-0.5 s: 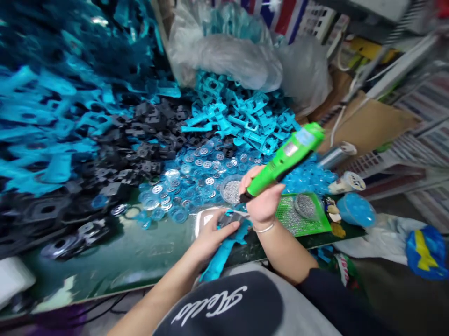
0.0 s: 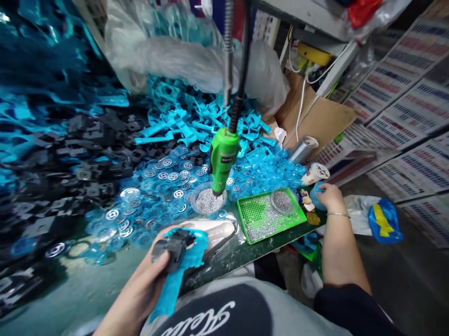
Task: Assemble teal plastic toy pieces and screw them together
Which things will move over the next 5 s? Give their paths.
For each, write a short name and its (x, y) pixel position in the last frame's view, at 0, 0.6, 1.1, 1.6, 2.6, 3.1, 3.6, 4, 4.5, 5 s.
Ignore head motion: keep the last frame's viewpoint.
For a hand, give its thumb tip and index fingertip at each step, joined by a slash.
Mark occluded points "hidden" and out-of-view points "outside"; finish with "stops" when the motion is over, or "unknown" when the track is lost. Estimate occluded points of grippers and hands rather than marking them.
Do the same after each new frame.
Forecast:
teal toy shell with black mechanism: (178, 261) (190, 243) (196, 236) (182, 266) (164, 233) (229, 257) (238, 256) (185, 243) (183, 232) (178, 234)
translucent blue round insert: hidden hidden hidden hidden hidden hidden hidden (217, 215) (199, 219) hidden
left hand: (171, 244)/(178, 227) (203, 239)/(188, 219) (204, 246)/(208, 222) (192, 272)/(196, 255) (140, 232)/(157, 214) (213, 257)/(214, 230) (228, 264)/(234, 229) (166, 228)/(190, 228) (171, 226)/(186, 214) (168, 229)/(186, 226)
right hand: (320, 179)/(320, 180) (320, 188)/(318, 190) (201, 251)/(185, 257) (182, 273)/(183, 274) (169, 248)/(155, 225) (235, 171)/(238, 177) (239, 177)/(242, 178) (215, 221)/(213, 206) (190, 225)/(196, 216) (185, 223)/(195, 215)

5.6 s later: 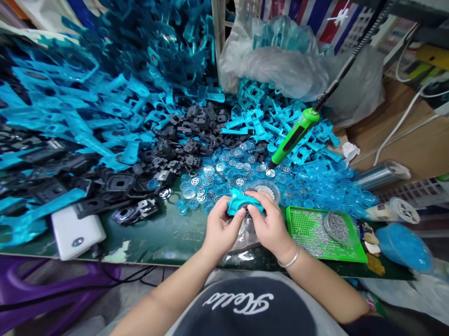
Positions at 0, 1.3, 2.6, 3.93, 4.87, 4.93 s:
teal toy shell with black mechanism: (241, 203) (241, 204) (252, 221) (251, 235) (266, 236) (264, 235)
left hand: (244, 208)/(240, 212) (245, 214)/(240, 204) (253, 238)/(256, 223) (244, 222)/(260, 220) (269, 227)/(269, 223) (267, 227)/(267, 221)
right hand: (250, 207)/(245, 195) (260, 224)/(255, 219) (247, 230)/(264, 219) (297, 197)/(289, 188) (339, 223)/(333, 223) (340, 225)/(335, 226)

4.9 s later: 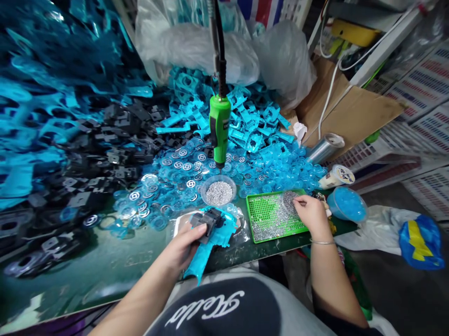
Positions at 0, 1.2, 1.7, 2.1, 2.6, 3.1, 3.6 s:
teal toy shell with black mechanism: (209, 235) (161, 248) (152, 254) (156, 263) (140, 249) (156, 246) (170, 252)
translucent blue round insert: hidden (199, 215) (189, 217) (181, 245) (201, 217) (188, 221) hidden
left hand: (209, 226)/(215, 219) (155, 246)/(184, 229) (144, 247)/(177, 228) (140, 236)/(178, 231) (150, 231)/(166, 222) (172, 232)/(176, 229) (188, 262)/(184, 213)
right hand: (295, 200)/(293, 202) (214, 215)/(207, 220) (207, 218)/(192, 222) (176, 263)/(189, 254) (196, 217)/(194, 216) (198, 224)/(195, 223) (191, 264)/(173, 245)

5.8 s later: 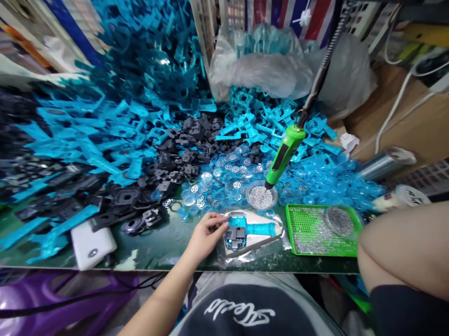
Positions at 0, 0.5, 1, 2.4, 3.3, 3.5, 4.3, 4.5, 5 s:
teal toy cover with round emblem: hidden hidden hidden hidden hidden (137, 123) (221, 205) (228, 207) (231, 205)
translucent blue round end cap: hidden hidden hidden (285, 221) (285, 223) (282, 228) (276, 227) stops
left hand: (232, 223)/(233, 219) (232, 224)/(232, 219) (229, 225)/(232, 219) (197, 175)/(194, 171) (147, 128)/(143, 128) (119, 153)/(124, 152) (198, 218)/(199, 221) (204, 219)/(205, 224) (211, 218)/(211, 225)

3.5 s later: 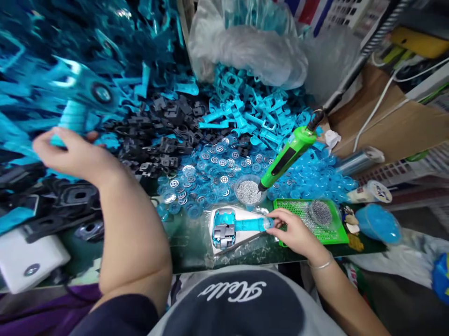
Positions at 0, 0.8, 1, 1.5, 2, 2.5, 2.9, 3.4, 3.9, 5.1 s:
teal toy cover with round emblem: (83, 95) (206, 203) (214, 205) (218, 205) (244, 210) (229, 226) (225, 227) (229, 228) stops
left hand: (55, 136)/(63, 136) (178, 219)/(180, 221) (187, 220)/(188, 226) (196, 221)/(195, 227) (223, 244)/(223, 243) (189, 234)/(192, 235) (212, 225)/(217, 210) (238, 196)/(241, 191) (244, 187)/(243, 190) (242, 224)/(243, 228)
right hand: (269, 229)/(264, 221) (264, 228)/(256, 222) (264, 228)/(257, 219) (262, 228)/(258, 222) (232, 243)/(232, 222) (243, 229)/(236, 222) (240, 231)/(234, 224) (249, 193)/(247, 195) (257, 192)/(253, 194) unknown

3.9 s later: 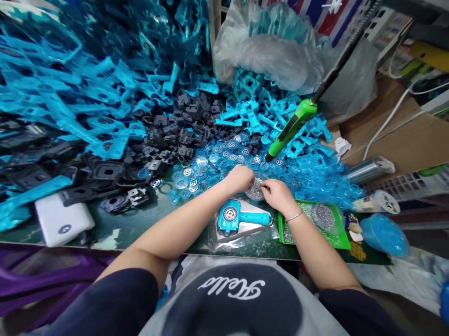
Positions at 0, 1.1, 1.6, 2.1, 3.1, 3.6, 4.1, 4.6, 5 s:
green electric screwdriver: (291, 129) (291, 129) (291, 129) (291, 129) (301, 191) (309, 185) (284, 188) (259, 208) (250, 163)
left hand: (251, 183)/(250, 185) (246, 216)/(246, 220) (255, 183)/(254, 186) unknown

